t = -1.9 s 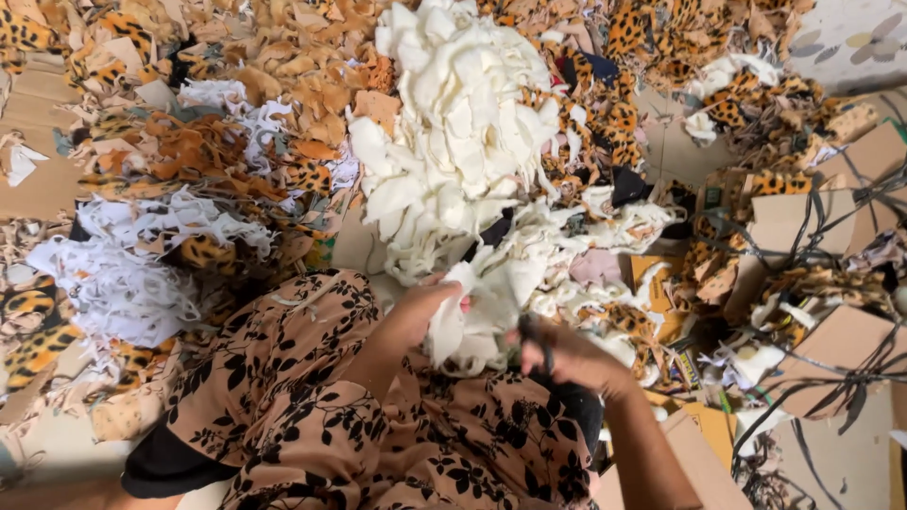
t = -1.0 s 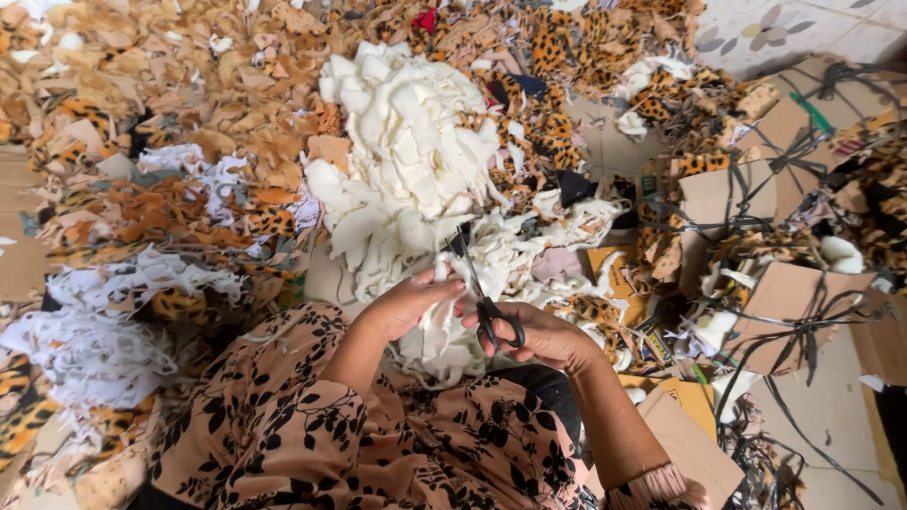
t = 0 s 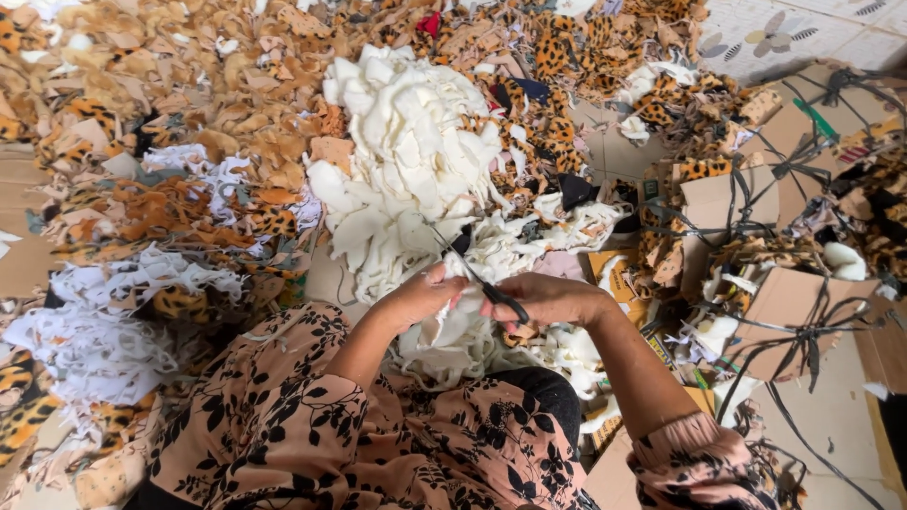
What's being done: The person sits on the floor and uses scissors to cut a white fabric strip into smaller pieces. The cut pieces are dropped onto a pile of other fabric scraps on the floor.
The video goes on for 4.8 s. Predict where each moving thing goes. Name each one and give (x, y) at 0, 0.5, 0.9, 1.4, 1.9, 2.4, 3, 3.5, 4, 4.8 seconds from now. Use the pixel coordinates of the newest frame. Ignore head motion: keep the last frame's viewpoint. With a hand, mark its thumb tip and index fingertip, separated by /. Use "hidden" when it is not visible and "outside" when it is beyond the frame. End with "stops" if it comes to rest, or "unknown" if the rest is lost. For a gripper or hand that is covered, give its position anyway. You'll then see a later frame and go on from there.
black-handled scissors: (485, 286) (491, 285) (484, 314) (536, 181) (524, 373) (510, 312) (527, 347) (503, 401) (476, 425) (515, 345)
white fabric strip: (453, 305) (464, 294) (461, 332) (470, 337) (470, 337) (470, 337) (442, 357) (442, 322) (427, 304) (478, 308)
left hand: (469, 281)/(462, 288) (467, 280)/(467, 277) (480, 326)/(452, 310) (419, 303)/(417, 292) (427, 351)/(427, 337) (446, 362)/(438, 327) (431, 333)/(451, 323) (410, 294)/(438, 281) (384, 288)/(409, 266) (464, 332)/(459, 334)
right hand: (484, 315)/(495, 324) (464, 306)/(485, 259) (471, 339)/(472, 327) (509, 193)/(512, 194) (499, 373)/(510, 368) (484, 326)/(499, 319) (489, 360)/(507, 351) (491, 396)/(476, 403) (483, 453)/(446, 440) (483, 356)/(497, 345)

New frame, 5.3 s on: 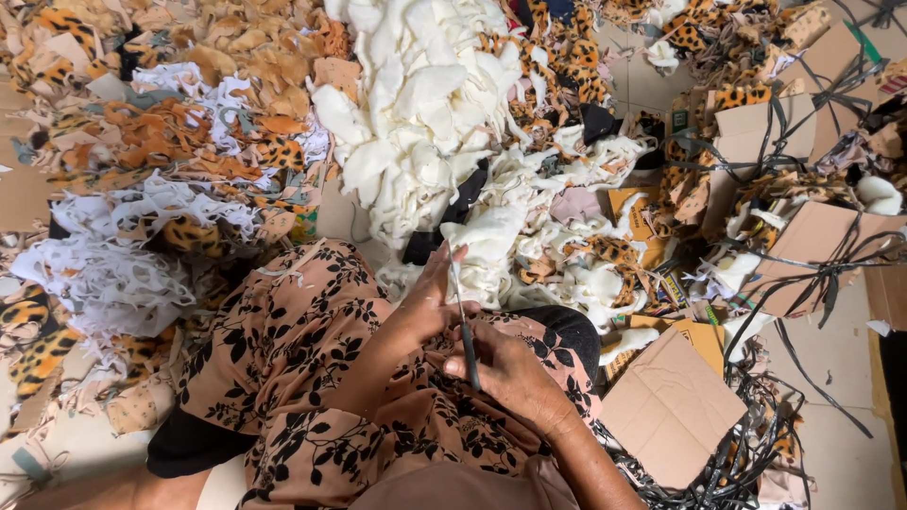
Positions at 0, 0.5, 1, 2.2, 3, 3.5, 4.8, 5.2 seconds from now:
black-handled scissors: (466, 334) (481, 316) (471, 338) (474, 292) (495, 269) (495, 255) (571, 254) (500, 310)
white fabric strip: (475, 255) (465, 287) (477, 280) (476, 271) (471, 269) (461, 299) (494, 282) (485, 280)
left hand: (479, 308)/(472, 246) (483, 303)/(481, 283) (475, 303)/(484, 285) (470, 304)/(482, 291) (473, 293)/(473, 287) (455, 298)/(455, 270) (461, 288)/(463, 276) (480, 265)/(484, 265)
right hand: (452, 365)/(453, 335) (472, 342)/(451, 331) (465, 367)/(444, 358) (456, 298)/(465, 321) (451, 292)/(475, 268) (477, 279)/(488, 267) (542, 262)/(564, 249) (464, 345)/(483, 324)

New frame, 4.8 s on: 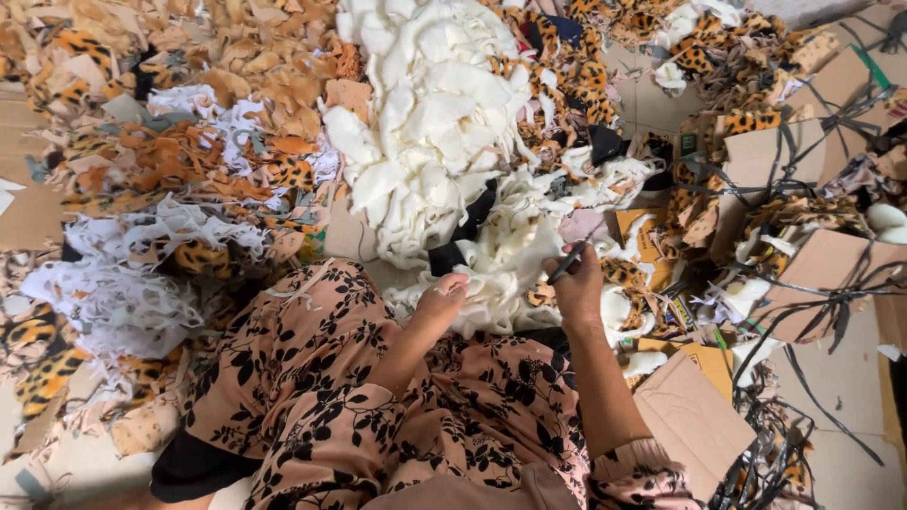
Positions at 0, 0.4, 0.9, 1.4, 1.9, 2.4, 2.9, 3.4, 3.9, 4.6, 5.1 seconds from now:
black-handled scissors: (572, 256) (501, 309) (568, 255) (619, 255) (657, 230) (491, 345) (477, 308) (503, 309) (509, 290) (580, 219) (675, 198)
white fabric strip: (496, 283) (487, 281) (499, 286) (538, 276) (525, 325) (451, 311) (442, 312) (474, 317) (478, 301) (516, 272) (566, 245)
left hand: (463, 287)/(465, 277) (483, 265)/(487, 265) (483, 276)/(494, 264) (526, 300)/(532, 278) (517, 313)/(511, 305) (449, 281)/(441, 278) (451, 291)/(442, 256) (491, 297)/(494, 302) (489, 287)/(489, 289) (501, 291)/(502, 290) (507, 294)/(511, 299)
right hand: (543, 263)/(565, 251) (466, 343)/(484, 322) (531, 250)/(547, 256) (560, 262)/(581, 261) (615, 222)/(645, 219) (481, 368)/(482, 375) (464, 338)/(463, 335) (481, 338)/(486, 334) (484, 312)/(493, 318) (532, 241)/(557, 225) (615, 200)/(643, 195)

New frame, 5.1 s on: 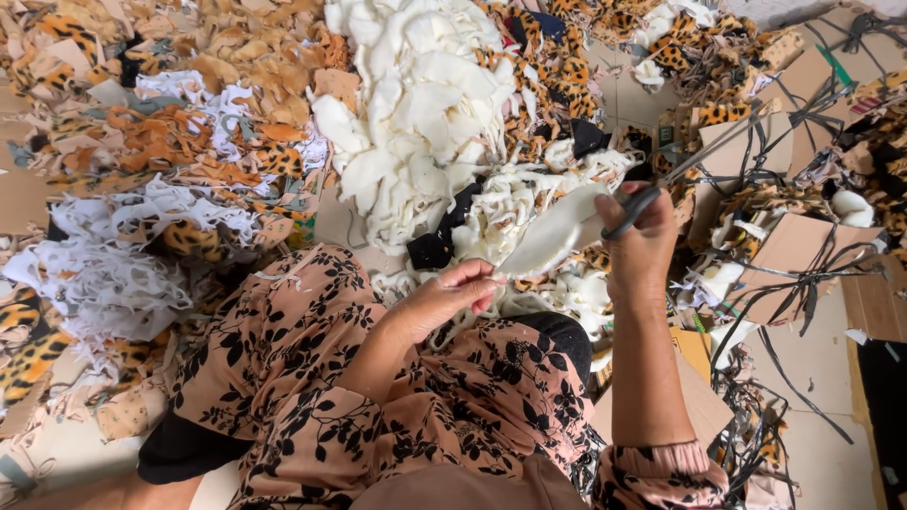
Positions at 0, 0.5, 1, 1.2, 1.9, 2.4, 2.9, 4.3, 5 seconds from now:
black-handled scissors: (652, 191) (501, 353) (479, 320) (498, 336) (487, 319) (475, 332) (474, 332) (468, 295) (468, 291)
white fabric strip: (550, 238) (479, 286) (463, 288) (460, 289) (444, 289) (446, 291) (438, 289) (447, 292) (447, 290)
left hand: (494, 286)/(497, 292) (456, 295)/(446, 286) (433, 293)/(428, 264) (429, 281)/(439, 273) (432, 286)/(414, 241) (445, 286)/(437, 260) (431, 277)/(422, 253) (446, 297)/(463, 264) (449, 295)/(460, 289)
right hand: (596, 194)/(622, 189) (487, 378)/(487, 379) (464, 344)/(463, 344) (491, 355)/(484, 358) (468, 350)/(467, 335) (459, 366)/(455, 348) (463, 371)/(450, 354) (452, 317)/(453, 323) (444, 312)/(456, 325)

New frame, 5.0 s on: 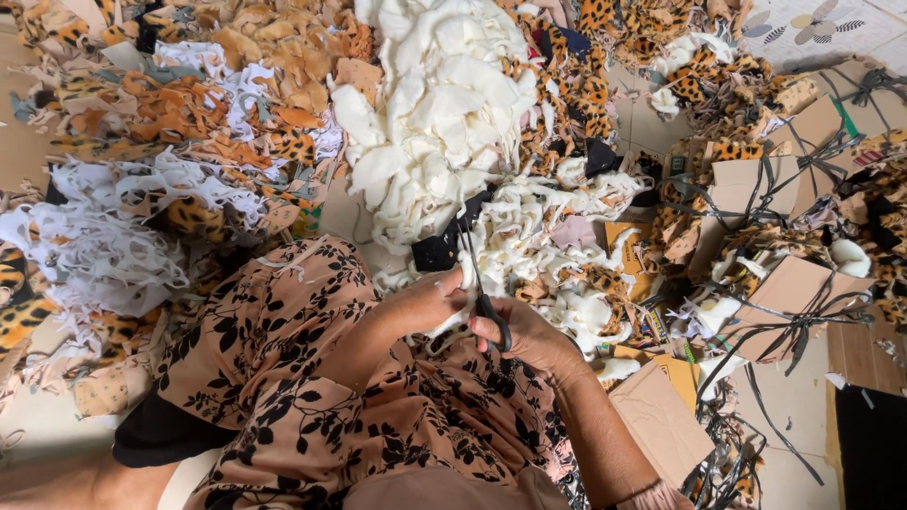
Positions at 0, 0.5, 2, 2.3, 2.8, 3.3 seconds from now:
black-handled scissors: (482, 299) (492, 282) (462, 292) (455, 309) (467, 311) (470, 369)
white fabric strip: (458, 295) (454, 316) (432, 303) (429, 301) (449, 285) (450, 292)
left hand: (460, 301)/(470, 295) (449, 307)/(455, 291) (451, 300)/(443, 286) (451, 305)/(436, 325) (441, 277)/(439, 271) (431, 262)/(447, 275)
right hand: (457, 318)/(465, 331) (461, 315)/(479, 303) (464, 322)/(467, 302) (463, 338)/(471, 315) (446, 330)/(457, 304) (459, 405)/(460, 389)

